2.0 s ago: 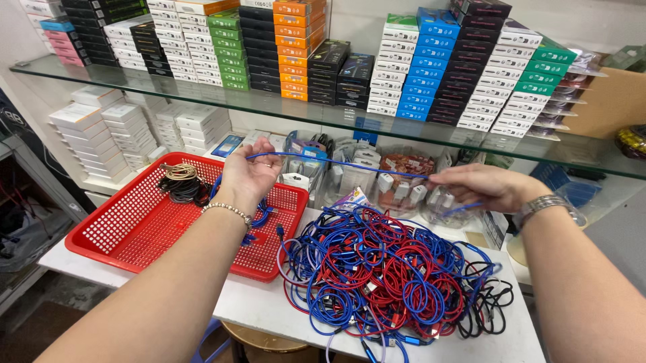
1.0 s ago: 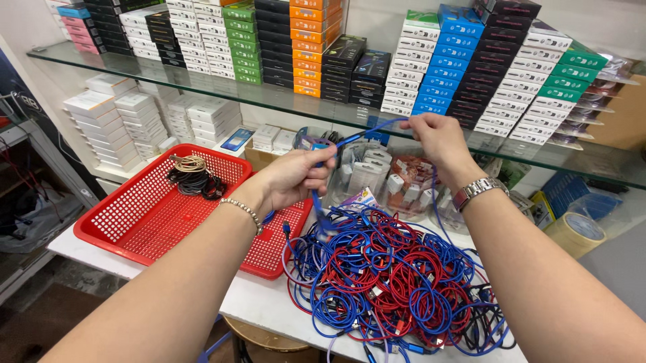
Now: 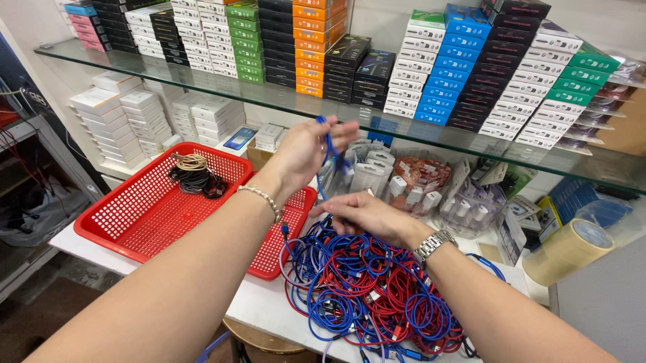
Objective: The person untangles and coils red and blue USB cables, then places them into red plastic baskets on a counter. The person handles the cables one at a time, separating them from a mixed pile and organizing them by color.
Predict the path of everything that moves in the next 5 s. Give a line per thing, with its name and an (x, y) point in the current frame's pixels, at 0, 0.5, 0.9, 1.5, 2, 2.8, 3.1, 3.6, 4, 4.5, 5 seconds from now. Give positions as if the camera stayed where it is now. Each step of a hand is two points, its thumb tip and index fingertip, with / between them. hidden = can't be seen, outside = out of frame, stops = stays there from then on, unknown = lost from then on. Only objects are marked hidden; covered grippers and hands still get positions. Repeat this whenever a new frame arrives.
blue USB cable: (331, 149) (353, 144) (305, 133) (336, 126) (278, 103) (343, 130) (316, 82) (360, 158) (321, 128) (350, 191) (343, 193)
left hand: (325, 125)/(334, 124) (337, 105)/(345, 107) (322, 144)/(316, 145) (313, 88)/(312, 103) (295, 110)/(290, 114) (326, 92)/(338, 100) (330, 79)/(334, 80) (360, 125)/(364, 147) (334, 123)/(332, 131) (356, 171)/(355, 181) (345, 176)/(342, 180)
right hand: (328, 205)/(317, 216) (379, 173)/(366, 183) (371, 195)/(370, 202) (412, 181)/(408, 184) (386, 184)/(391, 193) (410, 167)/(404, 169) (356, 179)/(349, 189) (421, 147)/(415, 149) (353, 176)/(340, 173) (370, 170)/(371, 167) (367, 192)/(369, 182)

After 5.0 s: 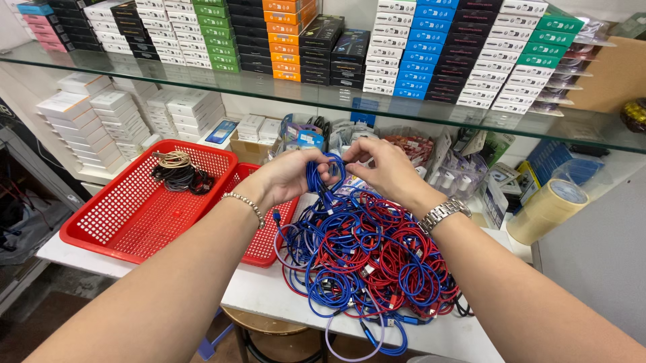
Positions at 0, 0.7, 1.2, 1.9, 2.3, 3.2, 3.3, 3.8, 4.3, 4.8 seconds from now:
blue USB cable: (326, 173) (334, 168) (336, 168) (317, 171) (272, 185) (252, 192) (253, 192) (256, 194) (253, 199) (253, 199)
left hand: (327, 155)/(324, 160) (342, 151)/(342, 157) (333, 173)/(324, 177) (313, 172)/(314, 172) (262, 187)/(266, 191) (253, 202)/(251, 199) (254, 198)/(252, 196) (251, 188)/(245, 184) unknown
right hand: (350, 170)/(351, 160) (344, 173)/(332, 168) (362, 158)/(367, 151) (331, 152)/(315, 158) (294, 170)/(287, 177) (259, 194)/(258, 184) (258, 197)/(257, 186) (282, 186)/(283, 179) (385, 294)/(386, 314) (438, 349)/outside

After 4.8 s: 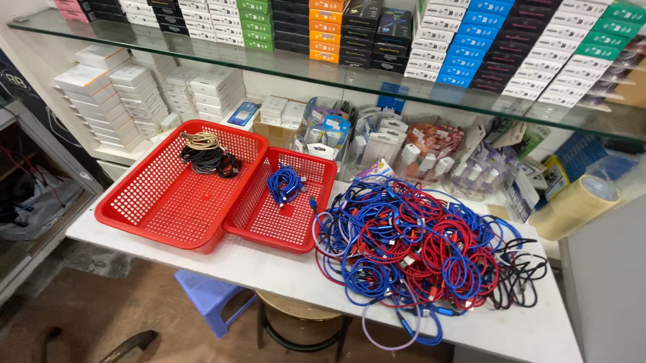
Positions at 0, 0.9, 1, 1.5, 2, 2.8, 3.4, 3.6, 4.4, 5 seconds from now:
blue USB cable: hidden (420, 213) (418, 222) (450, 181) (431, 178) (412, 130) (369, 147) (372, 149) (386, 143) (412, 176)
left hand: (249, 352)/outside (418, 225)/(413, 206) (413, 230)/(409, 213) (466, 210)/(459, 208) (408, 180)/(408, 188) (345, 127)/(356, 135) (393, 136)/(390, 148) (347, 125)/(346, 143) (345, 129)/(351, 133) (412, 156)/(394, 175)
right hand: (486, 346)/(486, 362) (424, 225)/(433, 219) (425, 238)/(433, 224) (449, 135)/(446, 139) (456, 129)/(459, 132) (503, 128)/(505, 142) (387, 159)/(392, 172) (411, 134)/(421, 149) (426, 166)/(412, 157) (418, 169)/(408, 171)

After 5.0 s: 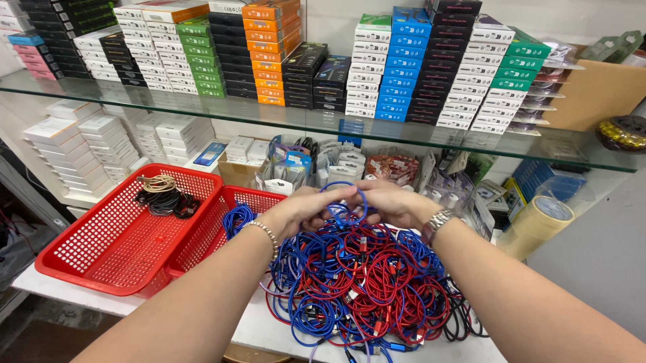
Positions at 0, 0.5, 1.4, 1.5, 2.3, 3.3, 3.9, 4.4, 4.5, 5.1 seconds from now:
blue USB cable: (344, 203) (298, 184) (341, 187) (331, 183) (376, 188) (326, 142) (276, 124) (349, 189) (335, 191) (321, 142)
left hand: (340, 184)/(327, 204) (286, 176)/(293, 182) (328, 172)/(326, 183) (317, 170)/(315, 181) (347, 186)/(350, 197) (295, 128)/(308, 131) (288, 127)/(294, 132) (339, 189)/(335, 207) (334, 168)/(334, 184) (300, 113)/(306, 108)
right hand: (350, 196)/(343, 198) (432, 194)/(431, 202) (417, 186)/(410, 198) (451, 193)/(445, 206) (409, 183)/(400, 185) (437, 177)/(436, 184) (340, 229)/(340, 231) (445, 160)/(446, 166) (441, 172)/(441, 176) (373, 187)/(360, 187)

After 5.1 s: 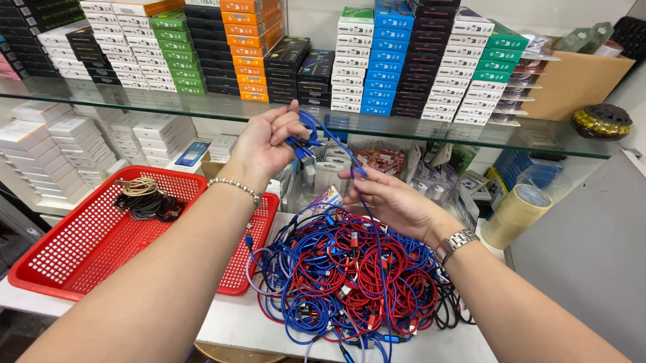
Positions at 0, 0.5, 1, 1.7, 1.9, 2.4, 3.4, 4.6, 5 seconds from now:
blue USB cable: (308, 136) (285, 156) (345, 165) (355, 174) (328, 159) (345, 216) (311, 218) (222, 220) (219, 210)
left hand: (286, 107)/(292, 102) (272, 126)/(281, 124) (337, 132)/(350, 147) (348, 143)/(353, 158) (338, 145)/(349, 153) (336, 185)/(340, 201) (312, 191)/(318, 199) (218, 222)/(222, 227) (199, 212)/(203, 213)
right hand: (361, 179)/(349, 180) (352, 223)/(342, 238) (374, 181)/(360, 190) (384, 184)/(378, 190) (345, 216)/(334, 224) (380, 204)/(372, 209) (325, 193)/(318, 198) (235, 207)/(231, 208) (233, 206)/(231, 206)

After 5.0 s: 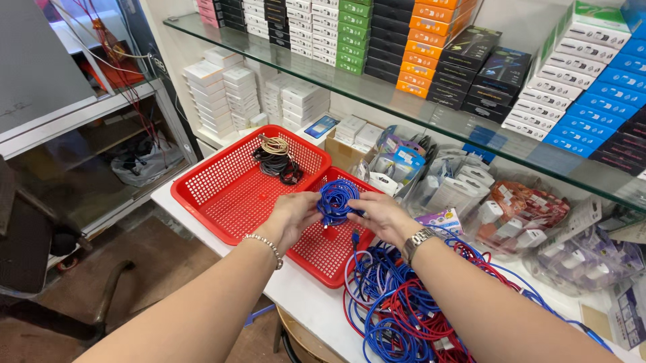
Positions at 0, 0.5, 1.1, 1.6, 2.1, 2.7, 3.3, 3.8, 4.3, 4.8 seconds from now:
red USB cable: hidden hidden hidden hidden (506, 314) (560, 267) (530, 271) (537, 283) (525, 252) (478, 252)
left hand: (319, 196)/(321, 197) (323, 204)/(328, 203) (337, 194)/(336, 189) (437, 225)/(439, 223) (484, 276)/(486, 282) (502, 259)/(513, 271) (515, 273)/(489, 281) (507, 286)/(494, 298) (517, 231)/(505, 256) (456, 220)/(462, 238)
right hand: (350, 201)/(347, 200) (347, 202)/(355, 195) (350, 196)/(360, 187) (445, 231)/(453, 223) (519, 348)/(541, 320) (634, 253)/(628, 253) (580, 250)/(564, 249) (580, 258)/(546, 248) (501, 289)/(496, 296) (572, 324)/(557, 340)

